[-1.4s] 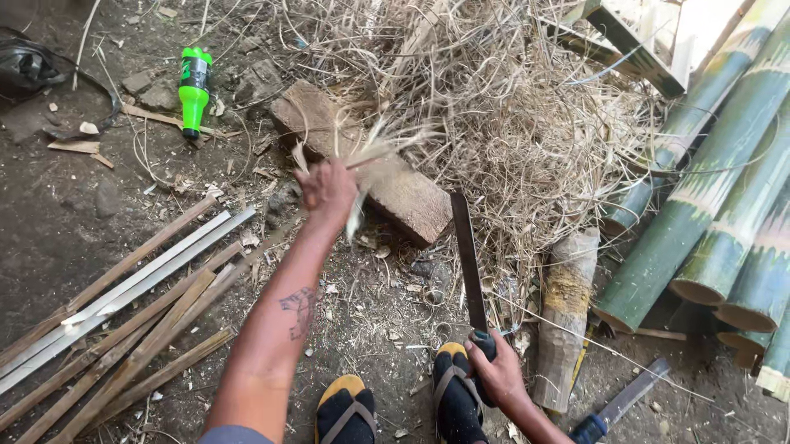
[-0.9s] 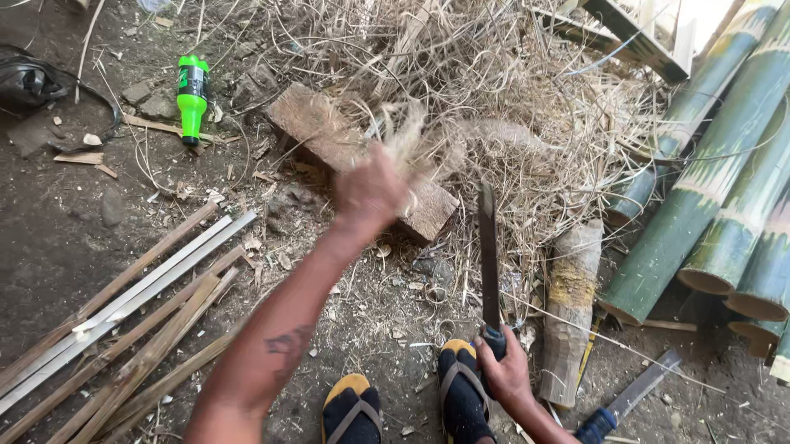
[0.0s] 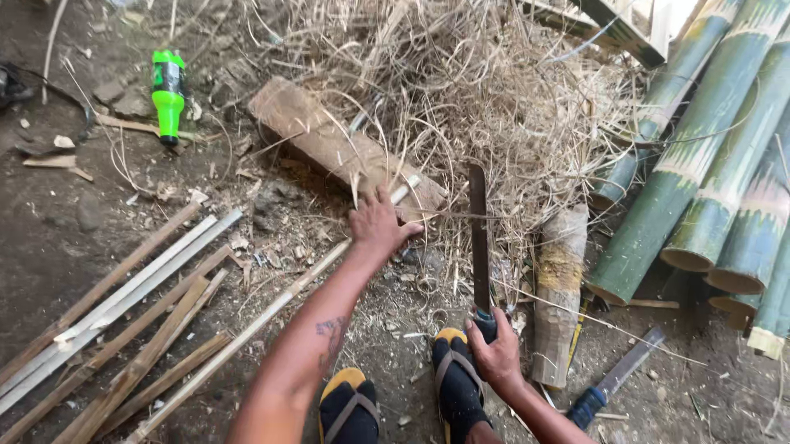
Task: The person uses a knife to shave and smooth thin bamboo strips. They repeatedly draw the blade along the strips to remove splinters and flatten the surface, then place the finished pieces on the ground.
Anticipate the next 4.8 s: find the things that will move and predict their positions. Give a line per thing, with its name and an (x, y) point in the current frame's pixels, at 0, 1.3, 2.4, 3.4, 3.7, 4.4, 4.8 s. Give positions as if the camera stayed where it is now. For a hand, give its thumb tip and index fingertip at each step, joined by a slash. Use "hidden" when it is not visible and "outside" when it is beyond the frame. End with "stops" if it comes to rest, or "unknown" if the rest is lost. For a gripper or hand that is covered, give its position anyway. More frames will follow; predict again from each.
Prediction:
machete with dark handle: (480, 259) (478, 233) (465, 268) (466, 242) (474, 242) (464, 238) (448, 242)
long pale bamboo strip: (278, 303) (254, 311) (250, 305) (332, 231) (354, 196) (343, 227) (407, 208)
left hand: (421, 231)/(382, 188) (386, 231)/(386, 223) (289, 80)/(303, 26) (324, 248)/(322, 228) (316, 280)/(293, 231) (294, 282)/(285, 269) (372, 248)/(361, 214)
right hand: (468, 326)/(475, 322) (462, 295)/(476, 287) (458, 326)/(465, 325) (445, 304)/(452, 304) (452, 304)/(459, 303) (451, 295)/(458, 298) (448, 299)/(467, 295)

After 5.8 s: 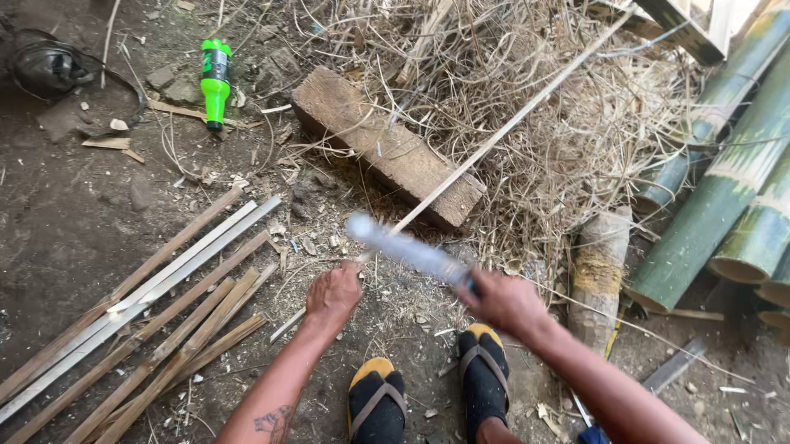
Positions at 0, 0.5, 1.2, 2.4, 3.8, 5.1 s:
machete with dark handle: (422, 258) (532, 188) (442, 240) (445, 239) (460, 226) (459, 228)
long pale bamboo strip: (451, 180) (459, 194) (458, 187) (456, 182) (461, 180) (469, 173)
left hand: (347, 271)/(346, 275) (325, 297)/(325, 294) (349, 306)/(340, 290) (355, 318)/(352, 321) (362, 300)/(356, 308) (361, 300)/(355, 308)
right hand: (457, 281)/(472, 273) (541, 224)/(560, 246) (462, 289)/(484, 292) (463, 285)/(483, 284) (478, 276)/(502, 281) (473, 278)/(498, 284)

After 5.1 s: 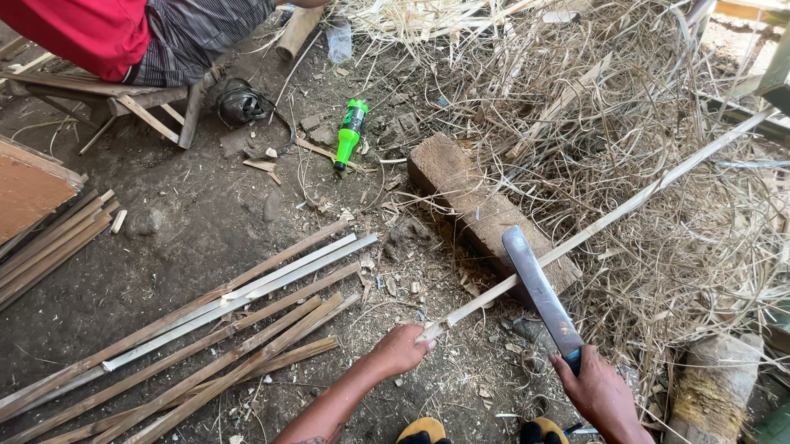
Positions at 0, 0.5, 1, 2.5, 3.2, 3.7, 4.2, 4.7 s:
machete with dark handle: (546, 300) (546, 299) (513, 312) (587, 256) (515, 292) (586, 269) (519, 306) (594, 265)
long pale bamboo strip: (568, 247) (568, 247) (574, 251) (535, 251) (533, 244) (525, 259) (502, 275) (477, 280)
left hand: (431, 345)/(423, 351) (431, 345)/(423, 351) (427, 323)/(424, 316) (393, 328)/(382, 334) (400, 321)/(393, 337) (407, 330)/(395, 300) (466, 297)/(456, 303) (382, 326)/(380, 327)
right hand: (553, 357)/(581, 371) (555, 357)/(582, 370) (546, 355)/(569, 370) (599, 291)/(623, 325) (541, 340)/(559, 357) (602, 308)/(622, 329) (557, 341)/(580, 355) (597, 298)/(620, 322)

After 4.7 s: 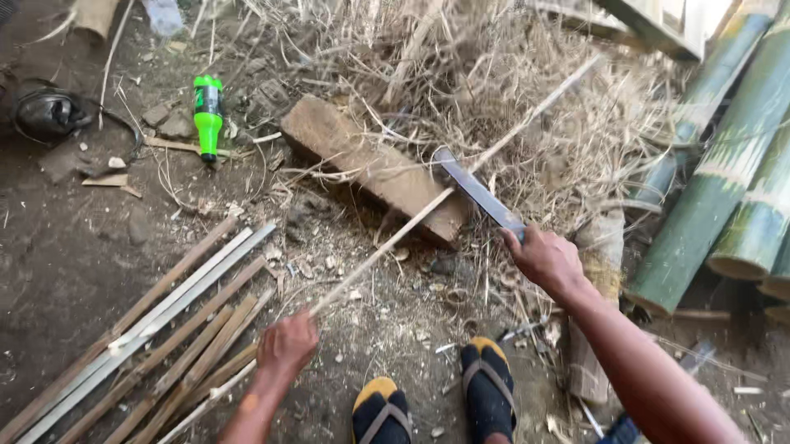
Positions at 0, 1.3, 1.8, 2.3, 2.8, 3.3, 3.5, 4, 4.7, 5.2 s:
machete with dark handle: (488, 202) (475, 203) (500, 189) (429, 250) (485, 229) (358, 249) (370, 232) (381, 242) (380, 231) (314, 241)
long pale bamboo strip: (389, 244) (379, 252) (366, 261) (381, 266) (349, 290) (335, 261) (349, 263) (384, 237) (377, 237) (210, 311)
left hand: (305, 320)/(304, 322) (300, 329)/(298, 346) (306, 320)/(298, 336) (346, 306)/(343, 312) (318, 324)/(307, 327) (284, 297)/(281, 308) (294, 309)/(290, 313) (164, 208)/(159, 201) (319, 291)/(316, 283) (174, 328)/(164, 334)
right hand: (496, 233)/(520, 247) (497, 239)/(518, 256) (518, 231)/(537, 247) (452, 287)/(472, 292) (507, 265)/(536, 268) (404, 296)/(427, 280) (409, 276)/(426, 260) (415, 284)/(433, 269) (415, 282)/(434, 265) (365, 276)/(374, 243)

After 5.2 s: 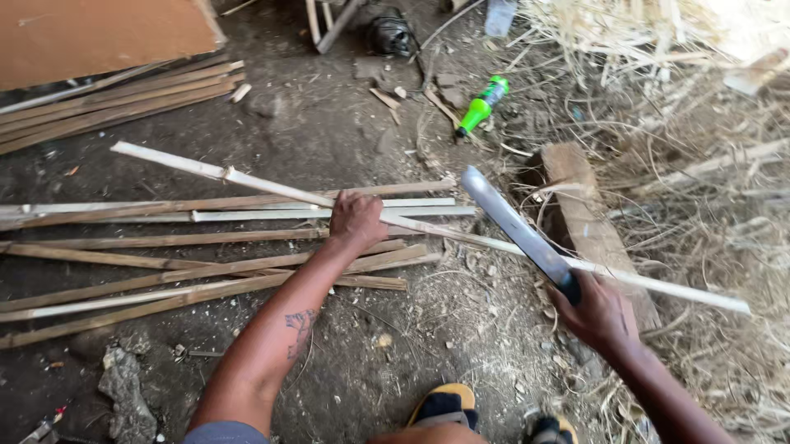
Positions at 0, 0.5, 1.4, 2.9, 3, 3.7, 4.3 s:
machete with dark handle: (525, 238) (310, 121) (221, 125) (610, 248) (608, 249) (677, 241) (723, 229)
long pale bamboo strip: (426, 228) (304, 172) (201, 161) (539, 232) (552, 232) (542, 231) (531, 222)
left hand: (385, 220)/(372, 219) (251, 179)/(251, 170) (196, 184)/(198, 179) (546, 240)/(536, 246) (539, 241)/(528, 246) (515, 233)/(506, 242) (509, 228)/(496, 234)
right hand: (550, 295)/(571, 277) (357, 158)/(378, 142) (271, 147)/(288, 132) (625, 293)/(639, 312) (642, 289)/(658, 308) (690, 271)/(693, 301) (713, 263)/(712, 290)

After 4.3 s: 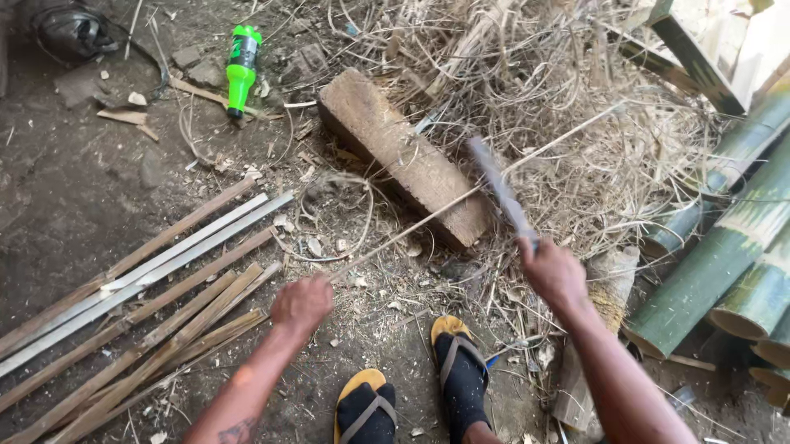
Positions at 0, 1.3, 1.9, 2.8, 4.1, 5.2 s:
machete with dark handle: (507, 202) (456, 225) (411, 284) (428, 281) (415, 280) (422, 268)
long pale bamboo strip: (346, 269) (324, 284) (326, 278) (298, 294) (301, 304) (302, 294)
left hand: (331, 278)/(324, 289) (359, 273)/(356, 279) (343, 264)/(337, 279) (308, 294)/(301, 300) (348, 280)/(346, 288) (308, 288)/(304, 296)
right hand: (510, 244)/(521, 264) (478, 269)/(491, 273) (452, 314)/(470, 316) (468, 310)/(485, 314) (455, 316)/(477, 317) (466, 305)/(488, 312)

